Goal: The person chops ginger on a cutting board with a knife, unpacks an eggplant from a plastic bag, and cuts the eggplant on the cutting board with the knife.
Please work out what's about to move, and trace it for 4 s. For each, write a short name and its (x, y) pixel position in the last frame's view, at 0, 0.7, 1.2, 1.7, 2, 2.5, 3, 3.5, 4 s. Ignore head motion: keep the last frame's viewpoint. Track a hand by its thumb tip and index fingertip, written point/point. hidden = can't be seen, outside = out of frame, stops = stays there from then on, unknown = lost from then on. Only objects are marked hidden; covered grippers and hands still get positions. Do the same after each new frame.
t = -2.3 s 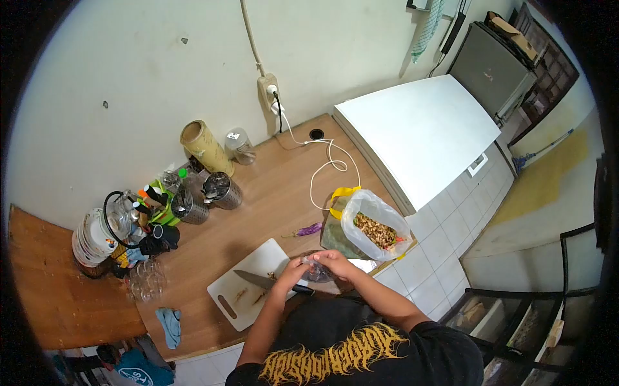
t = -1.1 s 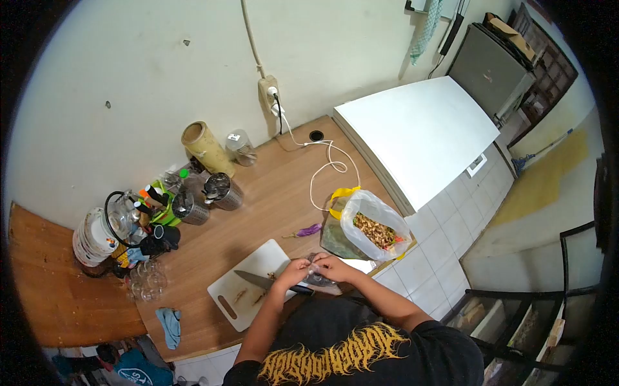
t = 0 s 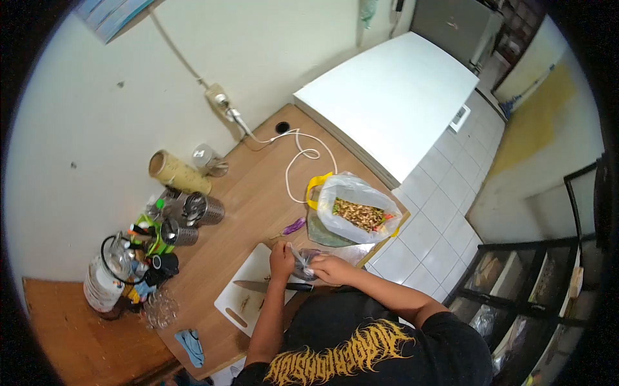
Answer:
small clear plastic bag of produce: (307, 262) (333, 221) (391, 147) (397, 144) stops
small purple eggplant: (294, 227) (294, 227) (294, 227) (280, 240) (270, 250) (265, 306) (265, 324) (270, 323) (291, 313)
left hand: (287, 245)/(285, 248) (348, 194)/(347, 195) (347, 185)/(344, 178) (301, 230)/(293, 223) (272, 246)/(259, 242) (255, 307)/(256, 301) (271, 326)/(267, 321) (277, 327)/(272, 324) (294, 315)/(287, 309)
right hand: (317, 272)/(313, 272) (349, 215)/(339, 185) (405, 142)/(407, 123) (403, 135)/(411, 121) (344, 202)/(339, 199) (269, 310)/(270, 296) (265, 326)/(270, 321) (272, 320)/(281, 319) (291, 309)/(299, 308)

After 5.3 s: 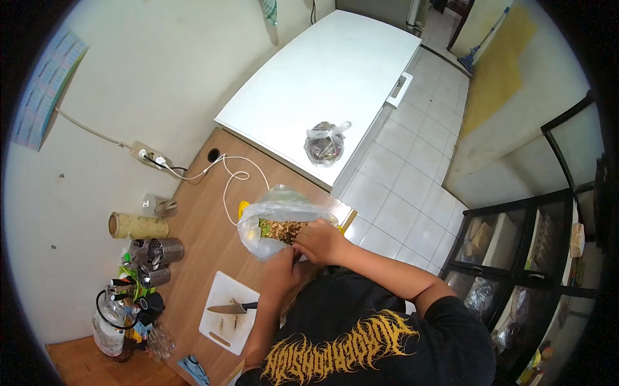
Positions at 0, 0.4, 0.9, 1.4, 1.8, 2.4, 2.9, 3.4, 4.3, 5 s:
small purple eggplant: (296, 256) (293, 255) (282, 250) (277, 256) (277, 252) (277, 254) (280, 252) (280, 250) (286, 245) (288, 246)
left hand: (301, 261)/(297, 254) (298, 257)/(293, 252) (291, 250)/(292, 251) (286, 253)/(280, 251) (285, 253)/(277, 247) (285, 252)/(278, 248) (287, 253)/(279, 248) (286, 248)/(281, 249) (290, 245)/(283, 248) (293, 247)/(287, 248)
right hand: (298, 249)/(304, 243) (296, 250)/(303, 241) (285, 231)/(287, 227) (280, 239)/(278, 229) (280, 243)/(284, 236) (283, 245)/(290, 239) (283, 240)/(287, 238) (280, 241)/(287, 241) (281, 229)/(287, 238) (284, 227)/(287, 242)

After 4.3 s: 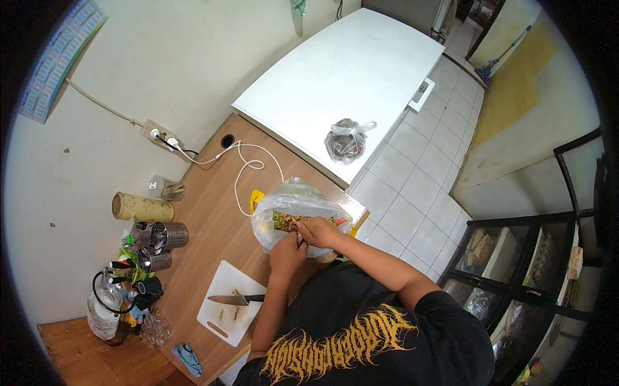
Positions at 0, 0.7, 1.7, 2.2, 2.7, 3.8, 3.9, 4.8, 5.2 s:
small purple eggplant: (300, 240) (302, 241) (303, 245) (295, 258) (293, 257) (303, 252) (302, 251) (300, 244) (303, 246)
left hand: (305, 241)/(297, 243) (307, 243)/(300, 243) (314, 249)/(311, 247) (300, 239)/(301, 245) (284, 238)/(290, 240) (297, 236)/(299, 241) (296, 237)/(299, 241) (304, 239)/(300, 238) (309, 241)/(303, 238)
right hand: (297, 224)/(302, 233) (300, 221)/(300, 237) (299, 230)/(309, 246) (302, 217)/(303, 229) (300, 233)/(296, 215) (299, 231)/(299, 231) (298, 232)/(299, 232) (305, 229)/(307, 234) (310, 233)/(314, 236)

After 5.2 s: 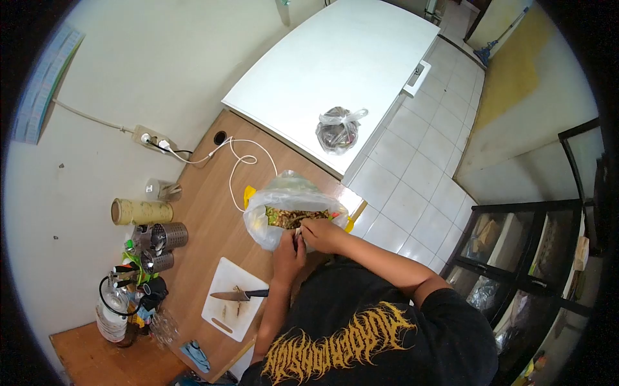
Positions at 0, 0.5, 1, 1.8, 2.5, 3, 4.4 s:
small purple eggplant: (296, 242) (291, 244) (291, 249) (290, 251) (293, 254) (273, 268) (245, 282)
left hand: (301, 237)/(295, 234) (297, 238)/(292, 234) (286, 233)/(292, 232) (284, 241)/(287, 235) (286, 248)/(292, 239) (261, 267)/(261, 260) (230, 315)/(229, 314)
right hand: (302, 229)/(307, 231) (301, 233)/(306, 233) (300, 226)/(302, 223) (286, 235)/(287, 229) (293, 238)/(291, 234) (274, 264)/(276, 258) (244, 303)/(240, 293)

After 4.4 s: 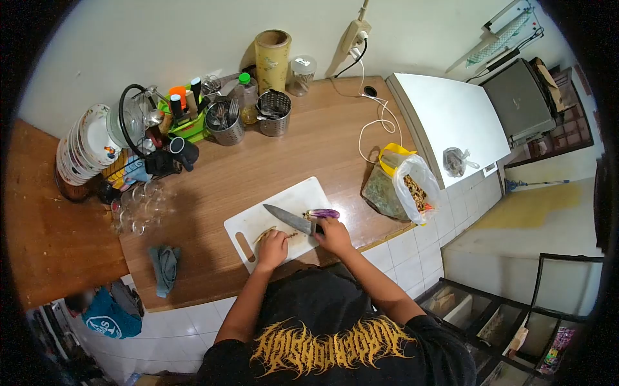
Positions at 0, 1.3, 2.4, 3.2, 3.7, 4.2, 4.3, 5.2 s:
black-handled kitchen knife: (301, 224) (303, 229) (289, 221) (288, 223) (286, 221) stops
right hand: (318, 234)/(320, 221) (310, 245)/(315, 242) (300, 245)/(304, 239) (302, 247)/(304, 238) (300, 242)/(301, 232) (299, 242)/(300, 234) (298, 241)/(300, 233) (298, 249)/(300, 233)

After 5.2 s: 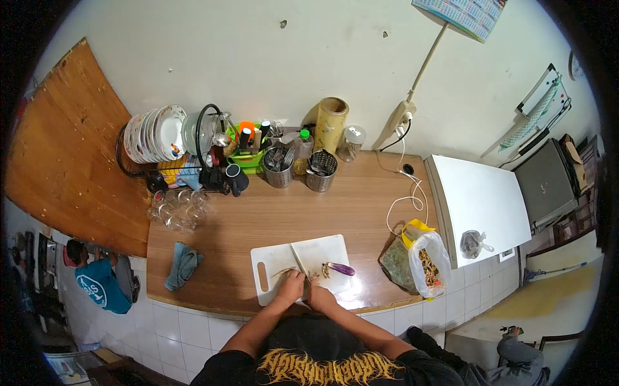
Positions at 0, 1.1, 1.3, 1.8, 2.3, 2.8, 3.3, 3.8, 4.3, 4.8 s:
black-handled kitchen knife: (303, 267) (299, 269) (309, 269) (338, 267) (328, 270) (316, 273) (339, 265) (430, 258) (442, 273) (435, 264)
ginger pieces: (306, 275) (309, 276) (308, 276) (316, 275) (320, 272) (312, 272) (333, 264) (429, 256) hidden hidden
white plastic bag with yellow handles: (427, 262) (427, 262) (427, 262) (427, 262) (427, 262) (427, 262) (427, 262) (427, 262) (432, 258) (415, 253)
left hand: (302, 281)/(303, 279) (301, 280)/(299, 275) (300, 278)/(299, 276) (304, 278)/(303, 277) (310, 277)/(309, 275) (310, 276)/(308, 272) (328, 269)/(326, 264) (424, 258)/(421, 253) (437, 245)/(433, 241) (405, 236)/(402, 234)
right hand: (309, 291)/(315, 278) (304, 289)/(309, 285) (316, 291)/(320, 287) (345, 290)/(349, 287) (331, 289)/(335, 290) (322, 289)/(324, 289) (347, 281)/(346, 282) (435, 275)/(433, 274) (442, 275)/(444, 274) (434, 264)/(435, 261)

